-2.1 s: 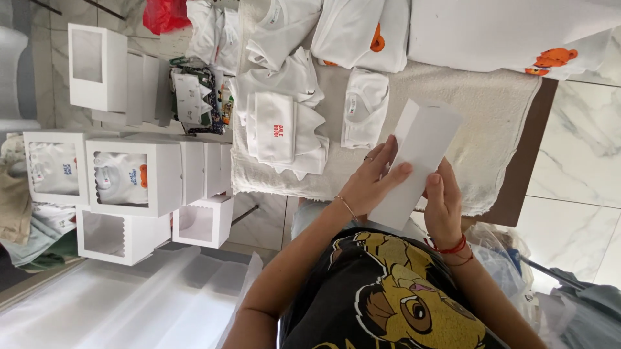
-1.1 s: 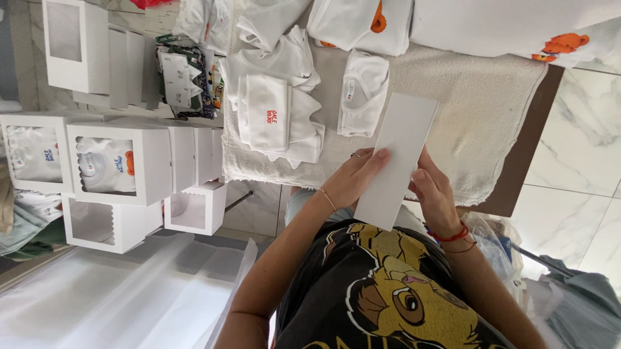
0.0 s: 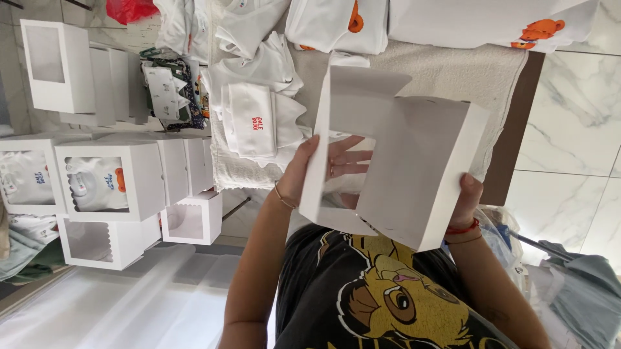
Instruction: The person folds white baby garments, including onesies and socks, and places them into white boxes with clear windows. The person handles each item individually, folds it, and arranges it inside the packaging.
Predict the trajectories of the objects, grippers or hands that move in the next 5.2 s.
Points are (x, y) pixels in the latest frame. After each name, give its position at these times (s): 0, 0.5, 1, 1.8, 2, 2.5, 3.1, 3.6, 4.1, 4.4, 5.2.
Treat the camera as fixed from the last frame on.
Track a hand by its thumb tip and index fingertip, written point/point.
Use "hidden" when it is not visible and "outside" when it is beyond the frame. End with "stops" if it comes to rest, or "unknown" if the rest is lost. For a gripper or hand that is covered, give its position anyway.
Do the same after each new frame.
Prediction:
white window box: (393, 160) (418, 182) (427, 124) (437, 122) (436, 115) stops
folded white onesie with blue-striped bear: (349, 61) (349, 61) (349, 61) (349, 61) (349, 61) (349, 61) (342, 59) (339, 76) (305, 70) (332, 83) (337, 91)
left hand: (320, 137)/(364, 135) (362, 135)/(403, 151) (384, 178)/(373, 131) (352, 137)/(359, 106) (345, 121)/(348, 101) (306, 50)/(321, 18) (343, 118)/(344, 109) (347, 129)/(347, 116) (278, 79)/(288, 63) (304, 162)/(328, 140) (242, 113)/(236, 88)
right hand: (463, 175)/(438, 147) (461, 189)/(438, 158) (425, 187)/(425, 173) (455, 172)/(468, 161) (463, 162)/(477, 157) (471, 146)/(491, 127) (391, 125)/(396, 108) (363, 137)/(365, 113) (368, 113)/(354, 119) (342, 73)/(333, 78) (341, 107)/(343, 110)

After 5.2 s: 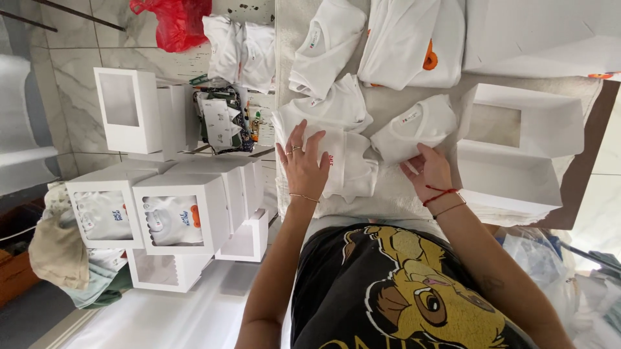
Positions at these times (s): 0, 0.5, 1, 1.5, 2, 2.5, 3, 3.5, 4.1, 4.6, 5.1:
folded white baby pants: (396, 41) (401, 32) (416, 112) (390, 148) (401, 173) (407, 183) (411, 188) (414, 175) (415, 53) (414, 58) (414, 58)
left hand: (324, 156)/(323, 135) (383, 79)/(395, 68) (406, 163)/(401, 162) (379, 172)/(367, 149) (398, 194)/(409, 194) (407, 196)/(413, 195) (400, 196)/(410, 202) (418, 202)/(396, 156) (306, 164)/(295, 149) (324, 168)/(289, 157) (328, 161)/(300, 152)
right hand: (419, 144)/(419, 146) (401, 137)/(403, 123) (415, 98)/(415, 101) (409, 158)/(424, 133) (440, 173)/(430, 171) (431, 197)/(430, 194) (437, 207)/(433, 202) (418, 193)/(425, 163) (415, 58)/(441, 30) (403, 145)/(402, 132) (366, 166)/(360, 156)

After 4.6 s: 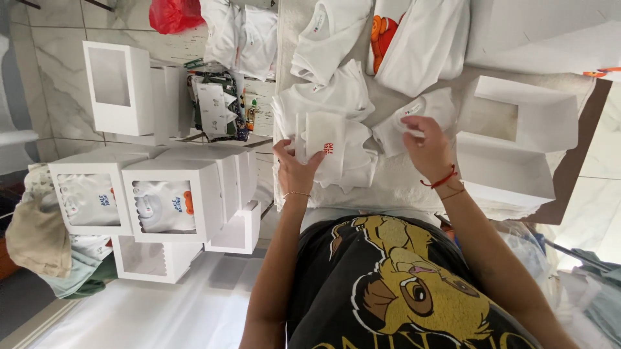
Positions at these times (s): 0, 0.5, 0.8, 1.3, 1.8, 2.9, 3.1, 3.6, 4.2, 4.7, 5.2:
folded white baby pants: hidden hidden hidden hidden outside (423, 169) (427, 172) (438, 173) (434, 182) stops
stack of white baby hats with red lettering: (328, 147) (328, 147) (336, 150) (358, 165) (346, 149) stops
left hand: (324, 155)/(289, 143) (329, 149)/(300, 139) (340, 160)/(319, 159) (352, 166)/(335, 143) (316, 133)/(304, 108) (427, 146)/(429, 134) (446, 171)/(441, 148) (461, 194)/(464, 179) (457, 183)/(464, 180) (454, 184)/(458, 183) (460, 196)/(465, 191)
right hand: (405, 135)/(404, 121) (367, 154)/(362, 143) (354, 160)/(357, 131) (362, 160)/(366, 146) outside (457, 163)/(439, 149) (461, 182)/(451, 158) (472, 185)/(467, 166) (456, 194)/(449, 159) (468, 209)/(459, 165) (463, 216)/(495, 159)

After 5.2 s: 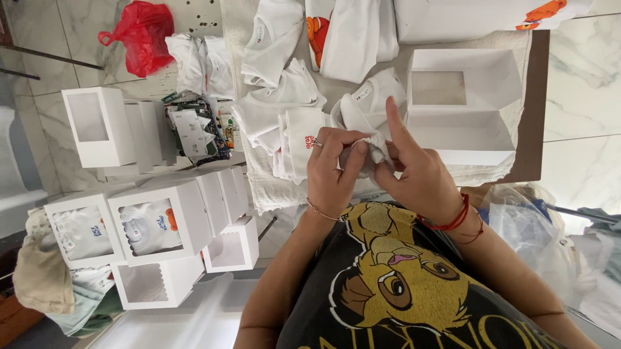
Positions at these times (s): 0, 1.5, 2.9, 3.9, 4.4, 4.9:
folded white baby pants: (372, 152) (343, 39) stops
folded white baby pants: hidden outside (348, 137) (470, 131) (458, 143) (446, 147)
left hand: (361, 140)/(366, 135) outside (344, 161)/(332, 104) (447, 130)/(450, 106) (446, 138)/(445, 142) (426, 153)/(430, 150)
right hand: (387, 166)/(393, 104) (344, 67)/(334, 48) (356, 164)/(341, 151) (501, 130)/(524, 115) (467, 152)/(486, 141) (446, 169)/(450, 155)

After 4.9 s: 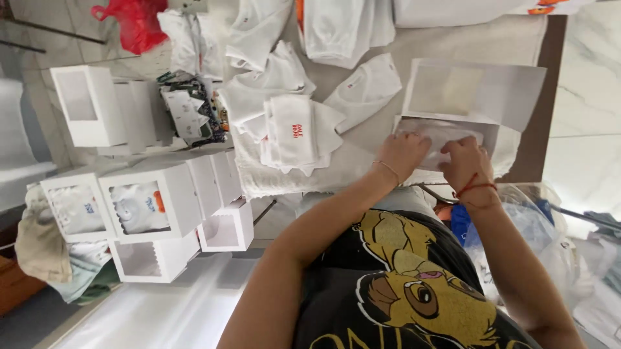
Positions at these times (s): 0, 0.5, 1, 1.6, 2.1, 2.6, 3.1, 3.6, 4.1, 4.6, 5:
folded white onesie with blue-striped bear: (364, 92) (364, 92) (364, 92) (364, 92) (356, 85) (342, 124) (330, 120) stops
folded white baby pants: (441, 143) (414, 148) stops
stack of white baby hats with red lettering: (295, 131) (291, 132) (294, 130) (298, 131) (289, 137) (280, 145) (290, 152) (276, 150) (273, 141) (260, 125) (245, 101)
left hand: (418, 149)/(423, 146) (282, 129)/(259, 119) (285, 132)/(274, 123) (287, 131)/(276, 125) (277, 137)/(264, 131) (270, 150)/(260, 137) (269, 153)/(275, 159) (222, 145)/(236, 136) (266, 159)/(258, 141) (248, 136)/(243, 123) (264, 148)/(248, 144)
right hand: (439, 167)/(445, 152) (300, 136)/(296, 118) (282, 86)/(298, 71) (333, 108)/(348, 89) (346, 88)/(360, 81) (337, 127)/(378, 94) (271, 173)/(282, 125) (317, 127)/(320, 117) (262, 150)/(260, 135) (248, 137)/(269, 84) (315, 158)/(315, 141)

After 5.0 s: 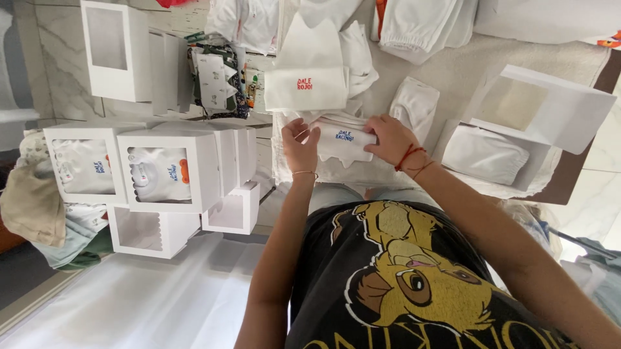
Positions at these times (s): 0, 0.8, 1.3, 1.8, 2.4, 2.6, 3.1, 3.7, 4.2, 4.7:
white baby hat with blue lettering: (343, 140) (415, 129) (428, 140) (432, 142) (421, 130) (437, 137) (406, 119) (409, 142) (413, 133) (421, 140)
left hand: (319, 129)/(301, 122) (412, 155)/(404, 155) (410, 162)/(398, 153) (411, 158)/(407, 160) (408, 151)/(391, 158) (406, 160)/(399, 148) (382, 144)/(379, 129) (399, 160)/(388, 156) (398, 152)/(388, 130) (403, 153)/(395, 150)
right hand: (364, 149)/(367, 131) (426, 105)/(422, 93) (435, 122)/(431, 111) (447, 129)/(449, 117) (424, 110)/(417, 100) (451, 108)/(428, 105) (434, 123)/(428, 104) (435, 129)/(434, 119) (433, 140)/(419, 114) (434, 129)/(429, 124)

